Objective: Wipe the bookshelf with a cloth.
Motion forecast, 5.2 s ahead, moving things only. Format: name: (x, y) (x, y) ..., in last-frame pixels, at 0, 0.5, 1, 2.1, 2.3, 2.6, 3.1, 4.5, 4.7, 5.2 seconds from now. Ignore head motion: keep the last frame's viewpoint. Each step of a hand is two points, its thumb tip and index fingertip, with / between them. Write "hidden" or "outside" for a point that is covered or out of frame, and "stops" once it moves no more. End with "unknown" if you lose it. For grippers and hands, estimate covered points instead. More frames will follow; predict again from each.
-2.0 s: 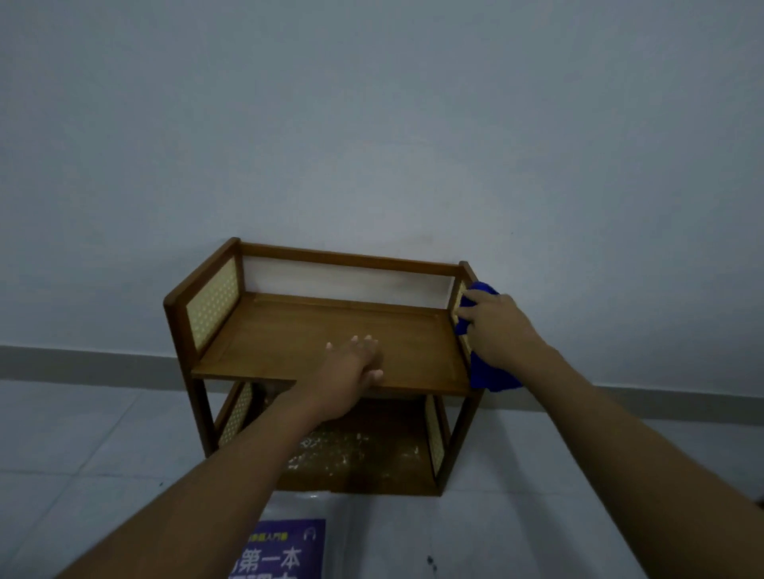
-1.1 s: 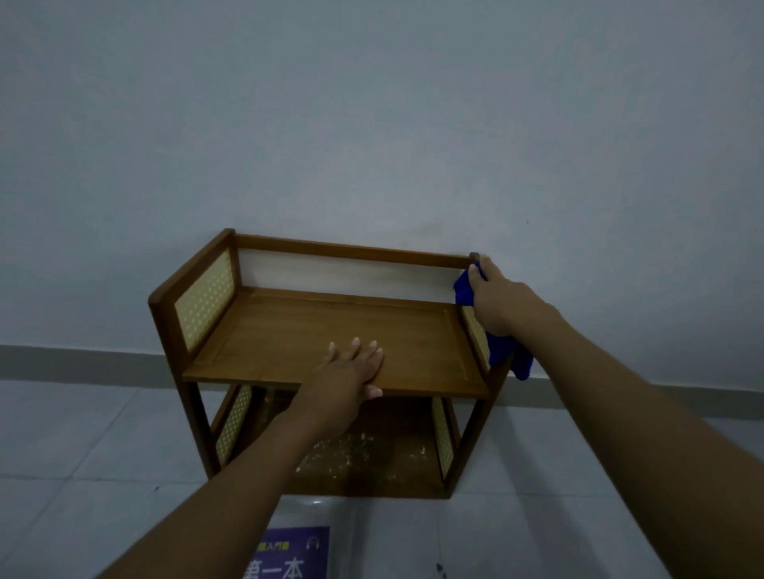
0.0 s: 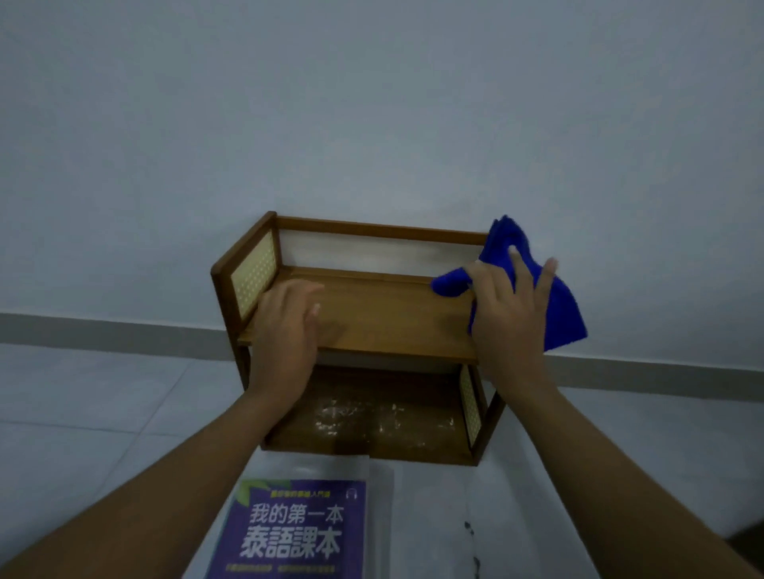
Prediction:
blue cloth: (525, 281) (433, 341) (378, 340) (416, 439) (435, 448) (436, 437) (387, 425) (396, 439) (434, 450) (428, 459)
left hand: (313, 301)/(318, 286) (229, 316)/(237, 326) (241, 355)/(239, 347) (227, 370)/(265, 386) stops
right hand: (494, 296)/(481, 272) (384, 339)/(385, 316) (368, 370)/(343, 323) (418, 443)/(429, 432) (417, 437)/(437, 423) (420, 419)/(443, 402) (367, 423)/(371, 396) (378, 451)/(370, 438) (424, 466)/(417, 444) (415, 471)/(410, 456)

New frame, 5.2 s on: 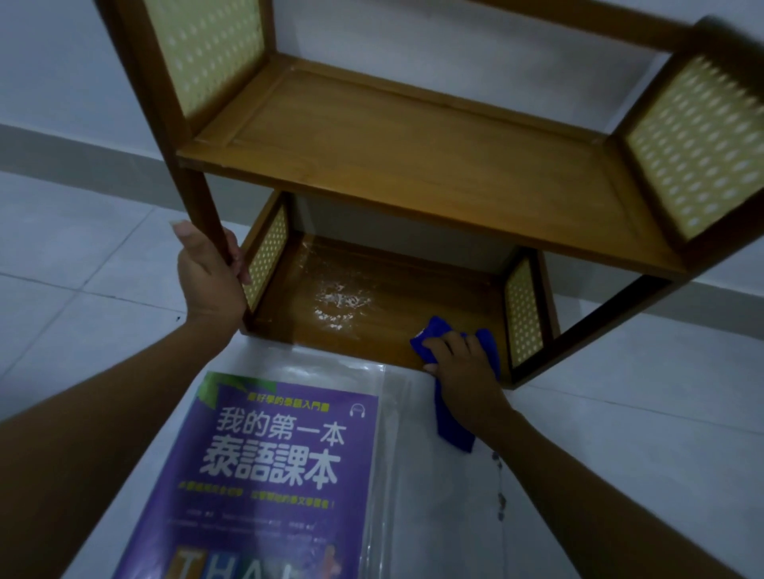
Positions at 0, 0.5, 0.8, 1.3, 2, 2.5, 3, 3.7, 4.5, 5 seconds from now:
blue cloth: (454, 372) (470, 351) (468, 322) (435, 312) (426, 316) (398, 304) (336, 297) (324, 286) (325, 312) (304, 332)
right hand: (435, 383)/(432, 365) (446, 329)/(471, 314) (453, 295)/(479, 295) (403, 288)/(418, 270) (394, 295)/(415, 278) (366, 293)/(383, 271) (300, 286)/(321, 259) (294, 261)/(310, 244) (294, 306)/(281, 295) (292, 334)/(276, 307)

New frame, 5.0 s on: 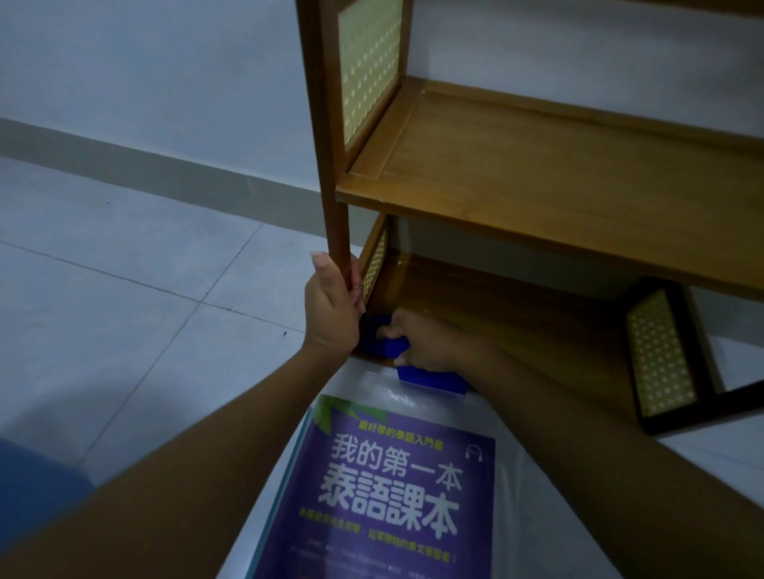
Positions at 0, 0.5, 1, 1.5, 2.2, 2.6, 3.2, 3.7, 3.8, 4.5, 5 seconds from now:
blue cloth: (403, 356) (429, 359) (443, 365) (407, 341) (452, 369) (409, 359) (390, 332) (395, 321) (397, 303) (394, 303) (476, 317)
right hand: (392, 357)/(375, 327) (409, 363)/(396, 335) (428, 366)/(415, 338) (394, 365)/(372, 327) (452, 386)/(437, 353) (408, 370)/(391, 336) (368, 359)/(361, 322) (378, 308)/(381, 276) (384, 293)/(388, 265) (391, 282)/(394, 264) (472, 307)/(487, 290)

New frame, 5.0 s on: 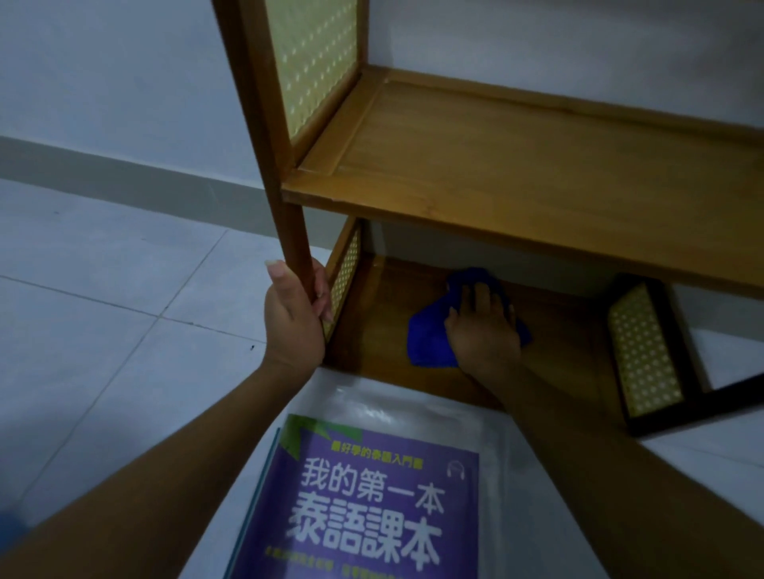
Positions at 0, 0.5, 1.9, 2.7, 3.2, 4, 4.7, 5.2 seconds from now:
blue cloth: (456, 320) (479, 321) (363, 349) (330, 300) (341, 265) (339, 299) (531, 373) (693, 355)
left hand: (280, 255)/(329, 290) (280, 256)/(328, 290) (281, 254)/(328, 292) (299, 237)/(297, 218) (296, 242)/(295, 213) (295, 241)/(295, 212) (386, 342)/(380, 341) (522, 446)/(531, 400)
right hand: (452, 309)/(467, 291) (480, 312)/(490, 284) (340, 339)/(352, 315) (310, 249)/(314, 258) (339, 216)/(347, 228) (344, 254)/(324, 273) (554, 338)/(554, 332) (652, 387)/(675, 342)

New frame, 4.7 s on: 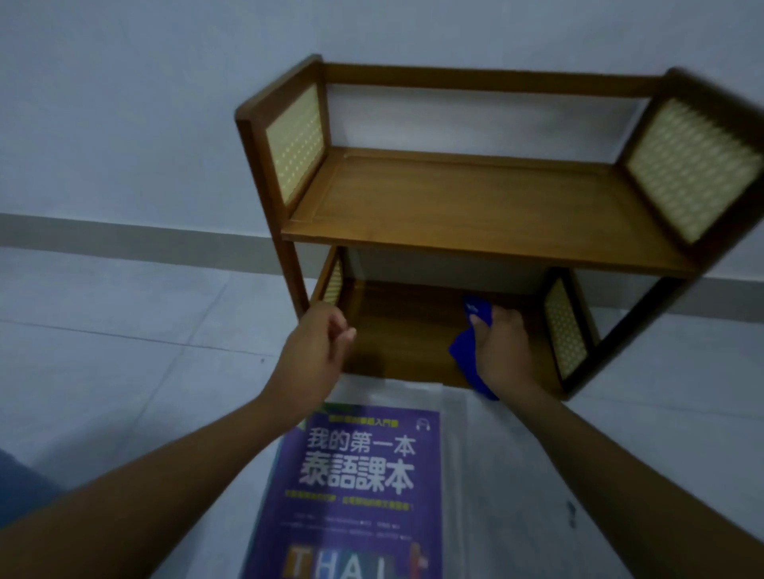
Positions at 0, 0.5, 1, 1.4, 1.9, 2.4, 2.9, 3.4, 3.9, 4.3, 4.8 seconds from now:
blue cloth: (474, 349) (590, 322) (576, 319) (571, 342) (565, 357) (651, 327) (646, 373) (575, 365) (550, 362) (645, 380) outside
left hand: (359, 330)/(354, 330) (477, 408)/(483, 374) (474, 407)/(482, 377) (478, 418)/(482, 376) (487, 426)/(483, 375) (487, 418)/(481, 376) (484, 415)/(481, 376) (479, 376)/(488, 364) (484, 390)/(499, 301) (610, 277)/(645, 284) (623, 288)/(541, 334)
right hand: (484, 320)/(487, 317) (566, 350)/(578, 314) (541, 330)/(526, 298) (558, 347)/(554, 331) (575, 403)/(531, 357) (653, 350)/(624, 328) (610, 352)/(623, 333) (563, 368)/(562, 347) (571, 306)/(548, 343) (622, 255)/(562, 335) unknown

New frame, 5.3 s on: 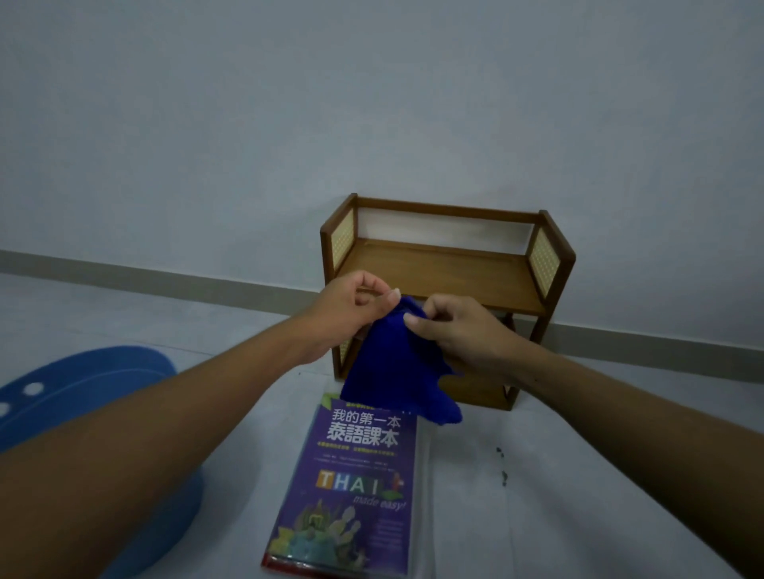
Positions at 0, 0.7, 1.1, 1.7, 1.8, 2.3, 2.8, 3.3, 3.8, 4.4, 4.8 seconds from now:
blue cloth: (396, 364) (392, 366) (365, 382) (327, 372) (335, 388) (336, 404) (337, 407) (326, 392) (351, 424) (343, 415) (356, 454)
left hand: (397, 293)/(393, 292) (369, 324)/(361, 331) (339, 340)/(337, 344) (328, 358)/(339, 343) (331, 356)/(341, 342) (349, 357)/(351, 326) (347, 370)/(345, 368) (321, 366)/(341, 358) (334, 372)/(345, 385) (327, 371)/(326, 347) (316, 479)/(327, 466)
right hand: (403, 316)/(414, 328) (406, 323)/(415, 325) (391, 365)/(390, 347) (398, 354)/(392, 355) (397, 346)/(386, 336) (371, 356)/(356, 342) (369, 348)/(364, 348) (380, 353)/(370, 352) (365, 377)/(357, 375) (377, 378)/(374, 369) (393, 470)/(383, 464)

